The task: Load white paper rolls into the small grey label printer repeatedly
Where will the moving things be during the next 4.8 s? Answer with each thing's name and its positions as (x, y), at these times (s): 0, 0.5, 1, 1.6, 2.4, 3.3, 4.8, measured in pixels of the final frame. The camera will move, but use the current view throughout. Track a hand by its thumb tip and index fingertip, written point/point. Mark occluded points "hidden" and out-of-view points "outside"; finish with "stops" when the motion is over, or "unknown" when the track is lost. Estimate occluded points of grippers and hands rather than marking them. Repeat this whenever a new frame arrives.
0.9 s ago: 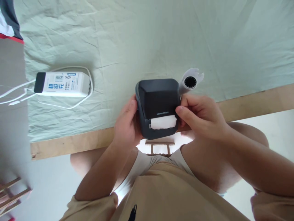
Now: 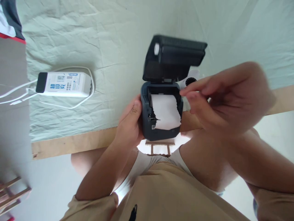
white paper roll with narrow core: (164, 107) (183, 102) (203, 84) (227, 63) stops
white paper roll with wide black core: (190, 83) (190, 83) (190, 83) (190, 86) (190, 88) (179, 98) (165, 114)
left hand: (142, 94)/(150, 101) (143, 94)/(154, 98) (139, 91)/(154, 95) (133, 94)/(142, 100) (137, 92)/(153, 93) (147, 104)/(153, 98) (168, 123)/(149, 92)
right hand: (176, 93)/(189, 100) (175, 112)/(170, 97) unknown

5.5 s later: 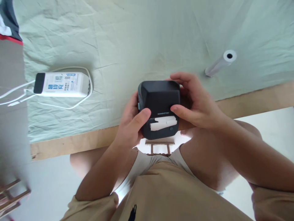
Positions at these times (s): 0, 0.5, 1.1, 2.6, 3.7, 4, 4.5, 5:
white paper roll with narrow core: (222, 63) (222, 63) (222, 63) (222, 63) (186, 104) (162, 101) (161, 107) hidden
white paper roll with wide black core: hidden hidden (164, 107) (195, 83) stops
left hand: (151, 101)/(152, 93) (140, 92)/(148, 102) (141, 94)/(149, 98) (143, 99)/(152, 98) (150, 99)/(153, 97) (148, 100)/(153, 95) (162, 119)/(148, 93) (163, 132)/(148, 95)
right hand: (168, 108)/(166, 80) (172, 110)/(168, 85) (190, 89)/(207, 93) (189, 86)/(191, 69) (175, 102)/(172, 101) (172, 97)/(172, 109) (179, 107)/(178, 101) (175, 107)/(185, 116)

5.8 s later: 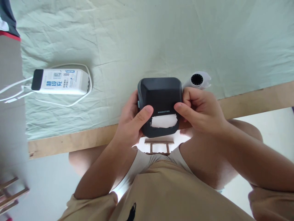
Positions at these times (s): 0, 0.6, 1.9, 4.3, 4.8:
left hand: (150, 103)/(152, 94) (149, 100)/(154, 101) (158, 96)/(158, 92) (151, 98)/(159, 95) (149, 100)/(158, 94)
right hand: (166, 106)/(192, 110) (171, 108)/(191, 113) (168, 112)/(191, 111) (216, 80)/(223, 64) (181, 92)/(183, 72)

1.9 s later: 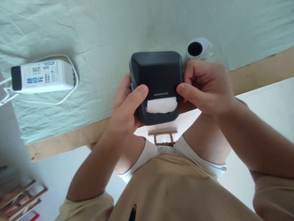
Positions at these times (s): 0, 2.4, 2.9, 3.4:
small grey label printer: (156, 88) (155, 91) (155, 90) (153, 94)
white paper roll with narrow core: hidden (235, 38) (234, 28) (234, 28)
white paper roll with wide black core: (194, 52) (194, 52) (191, 55) (163, 73)
left hand: (148, 73)/(148, 72) (140, 78)/(150, 75) (138, 82)/(148, 74) (140, 81)/(150, 74)
right hand: (161, 90)/(190, 90) (216, 53)/(224, 29) (177, 71)/(176, 45) (160, 77)/(162, 74)

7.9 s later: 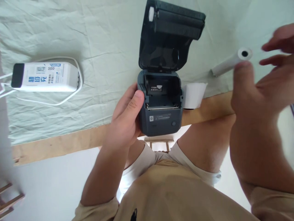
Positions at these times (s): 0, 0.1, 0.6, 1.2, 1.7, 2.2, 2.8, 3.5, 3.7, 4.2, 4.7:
white paper roll with narrow core: (232, 61) (233, 61) (231, 63) (166, 86) (161, 88) (162, 99) (163, 102) hidden hidden hidden (164, 96)
left hand: (140, 84)/(155, 88) (139, 84)/(156, 88) (140, 83)/(154, 87) (150, 83)/(155, 89) (150, 86)/(154, 84) (148, 92)/(154, 84) (163, 121)/(154, 86) (154, 91)/(152, 80) (147, 87)/(152, 84) (135, 86)/(141, 97) (138, 82)/(151, 89)
right hand: (224, 75)/(247, 43) (218, 75)/(233, 46) (217, 75)/(230, 41) (168, 94)/(169, 92) (175, 85)/(172, 98) (171, 106)/(176, 118) (173, 103)/(169, 81) (173, 98)/(172, 65) (174, 99)/(174, 68) (172, 107)/(173, 82) (189, 69)/(195, 77)

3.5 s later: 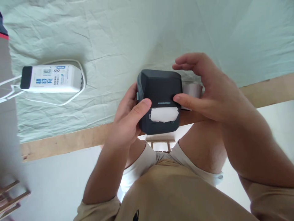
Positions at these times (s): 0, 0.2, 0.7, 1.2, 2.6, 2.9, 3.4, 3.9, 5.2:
white paper roll with narrow core: hidden hidden hidden (162, 96) (217, 58) stops
white paper roll with wide black core: (192, 91) (192, 91) (192, 91) (192, 91) (192, 91) (189, 100) (221, 83) hidden (162, 102)
left hand: (152, 91)/(151, 81) (145, 88)/(151, 84) (135, 86)/(141, 97) (137, 82)/(150, 89) (143, 83)/(153, 87) (141, 86)/(155, 87) (140, 84)/(154, 89) (142, 84)/(152, 88) (164, 111)/(143, 78)
right hand: (171, 98)/(171, 65) (173, 99)/(173, 69) (170, 106)/(171, 83) (186, 70)/(191, 77) (195, 106)/(185, 103) (191, 104)/(178, 102) (209, 93)/(215, 56) unknown

